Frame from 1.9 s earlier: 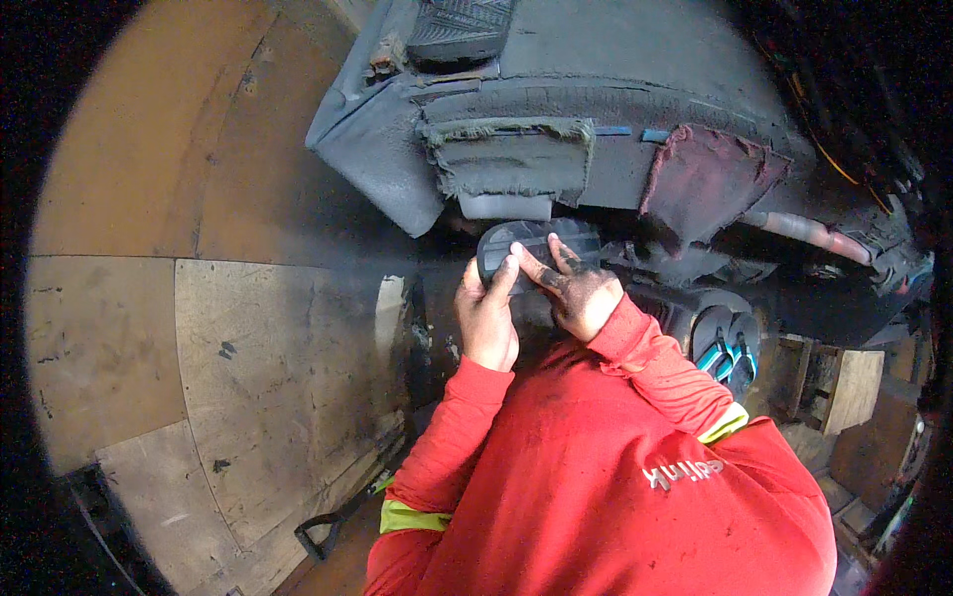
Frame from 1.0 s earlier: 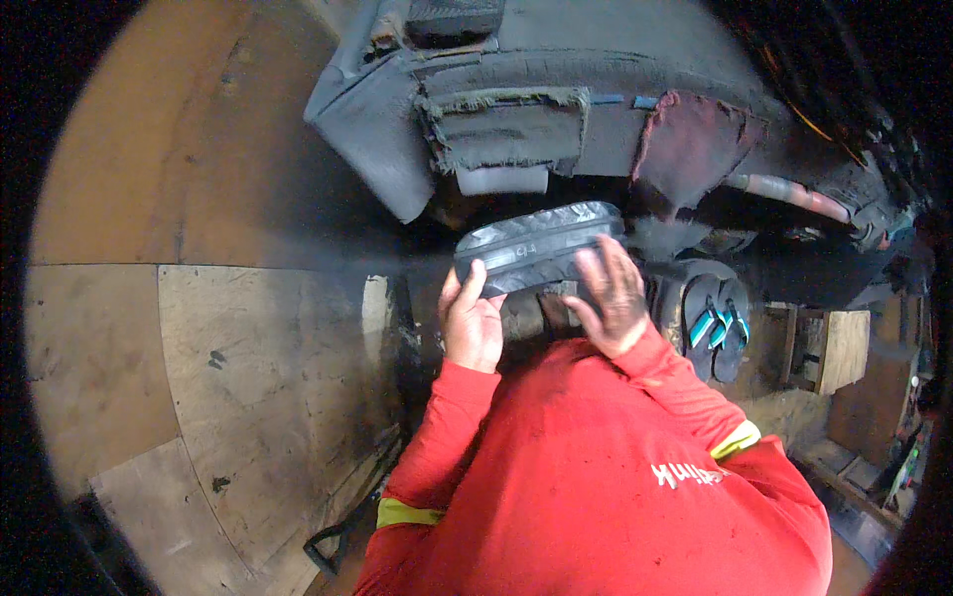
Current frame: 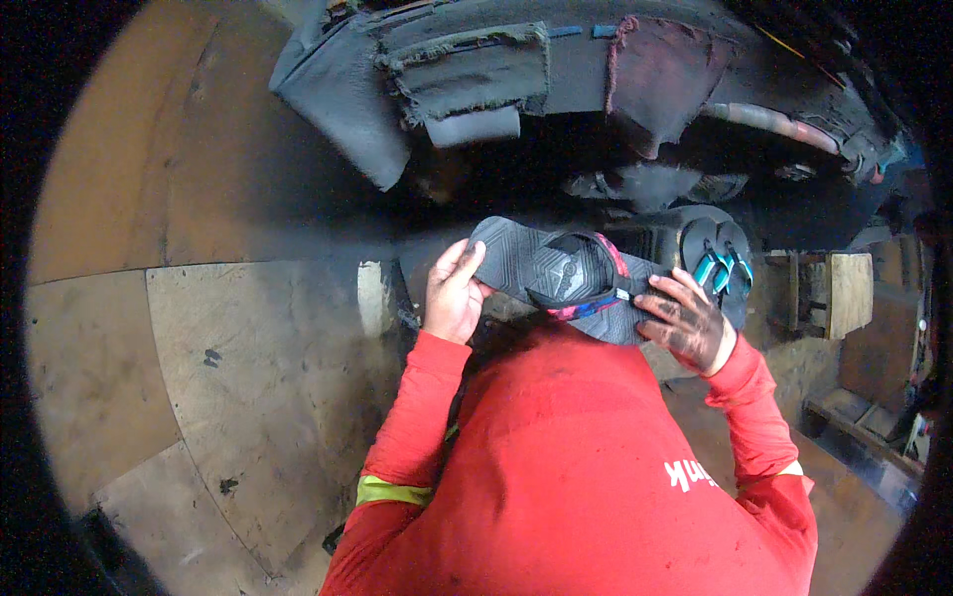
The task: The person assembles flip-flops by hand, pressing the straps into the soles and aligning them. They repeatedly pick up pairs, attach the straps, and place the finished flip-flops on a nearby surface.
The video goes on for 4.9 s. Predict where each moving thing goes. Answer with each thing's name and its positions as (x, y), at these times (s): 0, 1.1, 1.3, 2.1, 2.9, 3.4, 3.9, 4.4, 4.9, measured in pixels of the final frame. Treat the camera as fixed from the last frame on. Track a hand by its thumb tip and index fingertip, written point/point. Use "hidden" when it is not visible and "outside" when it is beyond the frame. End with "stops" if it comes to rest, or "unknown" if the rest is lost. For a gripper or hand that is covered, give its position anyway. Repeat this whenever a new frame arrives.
black flip-flop with pink and blue strap: (569, 277) (498, 224) (501, 226) (498, 216) (513, 205) (527, 170) (490, 174) (442, 220) (527, 105)
left hand: (479, 243)/(489, 228) (487, 173)/(467, 169) (492, 164)/(481, 170) (491, 176)/(471, 171) (504, 169)/(494, 167) (478, 171)/(471, 166) (422, 185)/(412, 173) (377, 274)/(361, 260) (483, 311)/(384, 278)
right hand: (661, 340)/(648, 324) (494, 269)/(494, 187) (498, 254)/(499, 192) (500, 257)/(501, 183) (528, 245)/(517, 177) (532, 218)/(488, 162) (497, 217)/(439, 168) (436, 265)/(422, 243) (600, 210)/(616, 110)

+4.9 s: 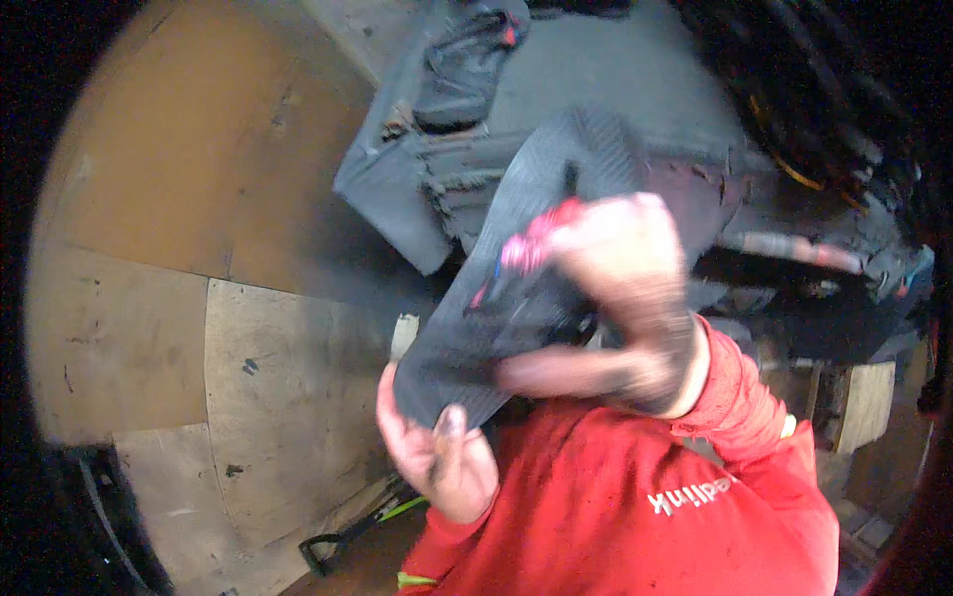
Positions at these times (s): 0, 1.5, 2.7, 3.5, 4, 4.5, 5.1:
black flip-flop with pink and blue strap: (514, 268) (625, 184) (616, 188) (633, 158) (639, 63) stops
black flip-flop with pink patterned strap: (469, 63) (508, 187) (505, 173) (502, 162) (505, 307) (478, 361) (475, 313)
left hand: (457, 411)/(397, 368) (536, 323)/(489, 263) (535, 314)/(477, 253) (540, 313)/(478, 252) (453, 406)/(464, 360) (476, 326)/(487, 289) (495, 304)/(492, 262)
right hand: (554, 359)/(538, 317) (624, 308)/(612, 283) (602, 309)/(589, 286) (635, 289)/(619, 265) (597, 234)/(590, 217) (532, 289)/(537, 275) (495, 274)/(490, 259)

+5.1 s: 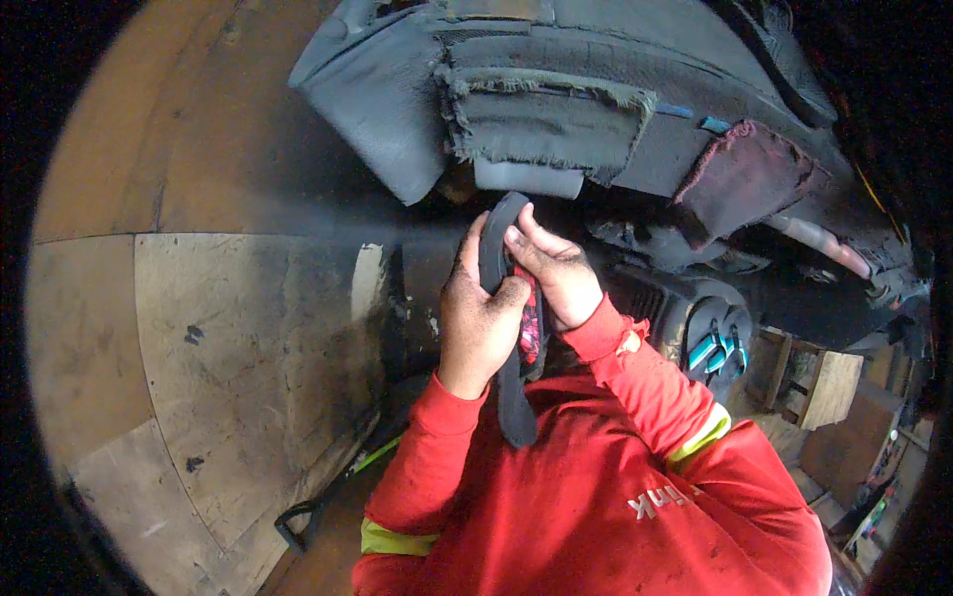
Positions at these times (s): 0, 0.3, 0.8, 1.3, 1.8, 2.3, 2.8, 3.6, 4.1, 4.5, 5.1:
black flip-flop with pink and blue strap: (789, 60) (789, 60) (789, 60) (789, 60) (789, 60) (789, 60) (789, 60) (789, 60) (789, 60) (789, 60) (780, 121)
black flip-flop with pink patterned strap: (514, 316) (529, 306) (535, 311) (533, 312) (537, 307) (535, 304) (507, 301) (584, 165) (596, 164) (595, 149) (590, 141)
left hand: (515, 280)/(509, 220) (534, 260)/(517, 202) (532, 282)/(521, 216) (530, 299)/(504, 229) (534, 298)/(507, 229) (552, 240)/(532, 193) (493, 322)/(473, 267) (584, 331)/(511, 225) (591, 358)/(519, 220) (597, 343)/(520, 208) (603, 322)/(516, 207)
right hand: (510, 235)/(499, 212) (530, 223)/(515, 213) (534, 235)/(525, 213) (530, 254)/(531, 214) (533, 252)/(537, 208) (544, 218)/(532, 209) (531, 363)/(544, 251) (618, 185)/(661, 103) (675, 239)/(701, 154) (796, 116)/(861, 87) (758, 267)/(759, 222)

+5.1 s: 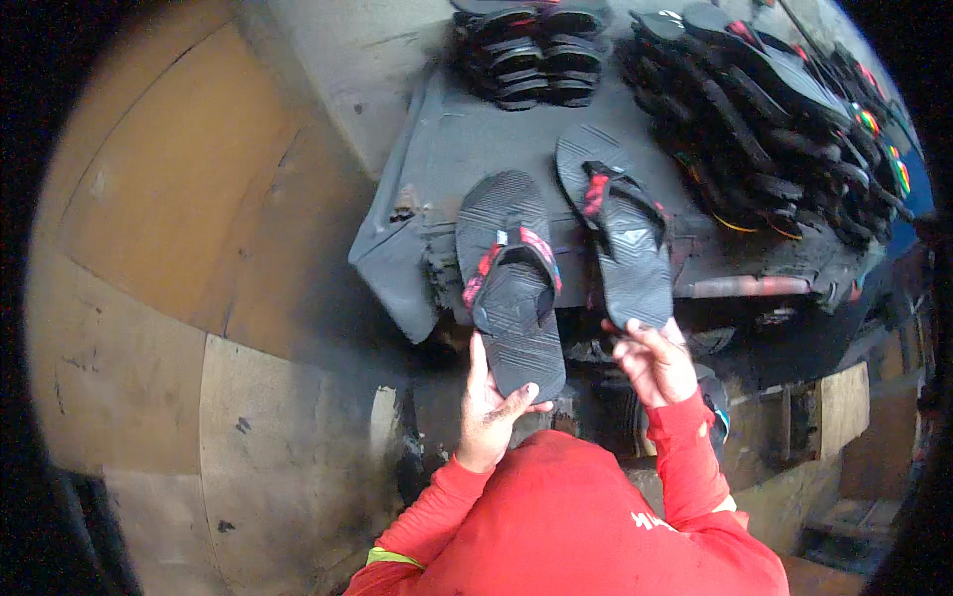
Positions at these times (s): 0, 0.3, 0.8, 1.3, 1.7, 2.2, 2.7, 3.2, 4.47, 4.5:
black flip-flop with pink and blue strap: (618, 226) (608, 269) (605, 289) (616, 319) (605, 379) (678, 421) (693, 440) stops
black flip-flop with pink patterned strap: (511, 283) (513, 265) (512, 286) (452, 200) (454, 196) (455, 205) (456, 208) (632, 370) (595, 411) (594, 412)
left hand: (533, 383)/(478, 329) (534, 369)/(474, 313) (528, 389)/(477, 330) (422, 266)/(409, 244) (377, 276)/(401, 268) (428, 256)/(420, 235) (429, 256)/(428, 235) (583, 463)/(576, 410) (570, 400)/(564, 372) (567, 403)/(561, 374)
right hand: (634, 324)/(637, 297) (605, 378)/(603, 349) (601, 375)/(599, 345) (631, 401)/(624, 367) (637, 451)/(634, 416) (654, 471)/(653, 453) (660, 439)/(639, 444) (651, 376)/(667, 338) (625, 432)/(625, 382) (625, 432)/(622, 384)

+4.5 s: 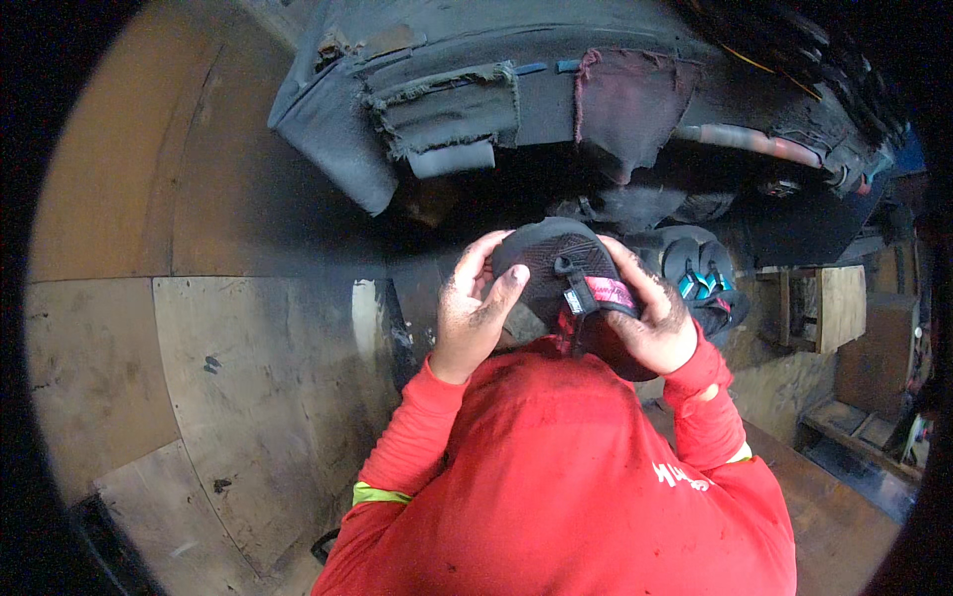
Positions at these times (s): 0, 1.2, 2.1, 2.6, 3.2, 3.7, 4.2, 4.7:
black flip-flop with pink patterned strap: (563, 280) (466, 244) (454, 232) (467, 285) (468, 246) (469, 228) (471, 254) (624, 276)
left hand: (522, 270)/(512, 230) (468, 215)/(463, 208) (469, 223)/(450, 209) (443, 249)/(439, 233) (463, 199)/(467, 205) (452, 197)/(449, 201) (440, 236)/(441, 231) (558, 316)/(567, 272)
right hand: (610, 308)/(599, 239) (479, 297)/(480, 210) (478, 278)/(465, 216) (500, 261)/(472, 245) (493, 215)/(483, 213) (478, 202)/(464, 203) (473, 257)/(469, 232) (646, 266)/(641, 275)

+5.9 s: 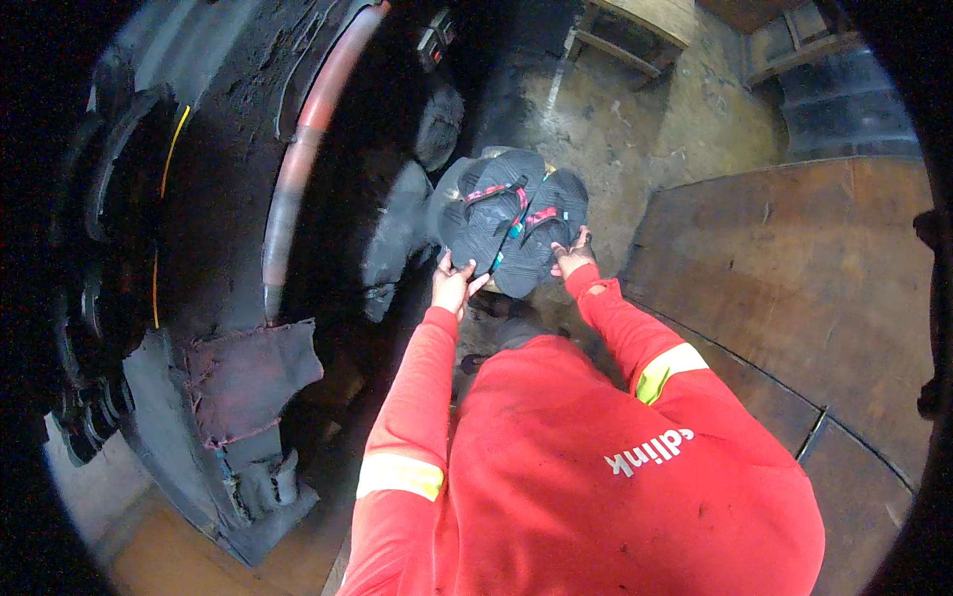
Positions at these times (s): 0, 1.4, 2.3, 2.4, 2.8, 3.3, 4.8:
black flip-flop with red strap, left foot: hidden hidden hidden hidden (142, 504) (233, 463) (245, 467)
left hand: (475, 262)/(455, 245) (512, 312)/(507, 282) unknown
right hand: (552, 246)/(587, 225) (535, 228)/(543, 198) (422, 335)/(411, 315) (377, 342)/(363, 323) unknown

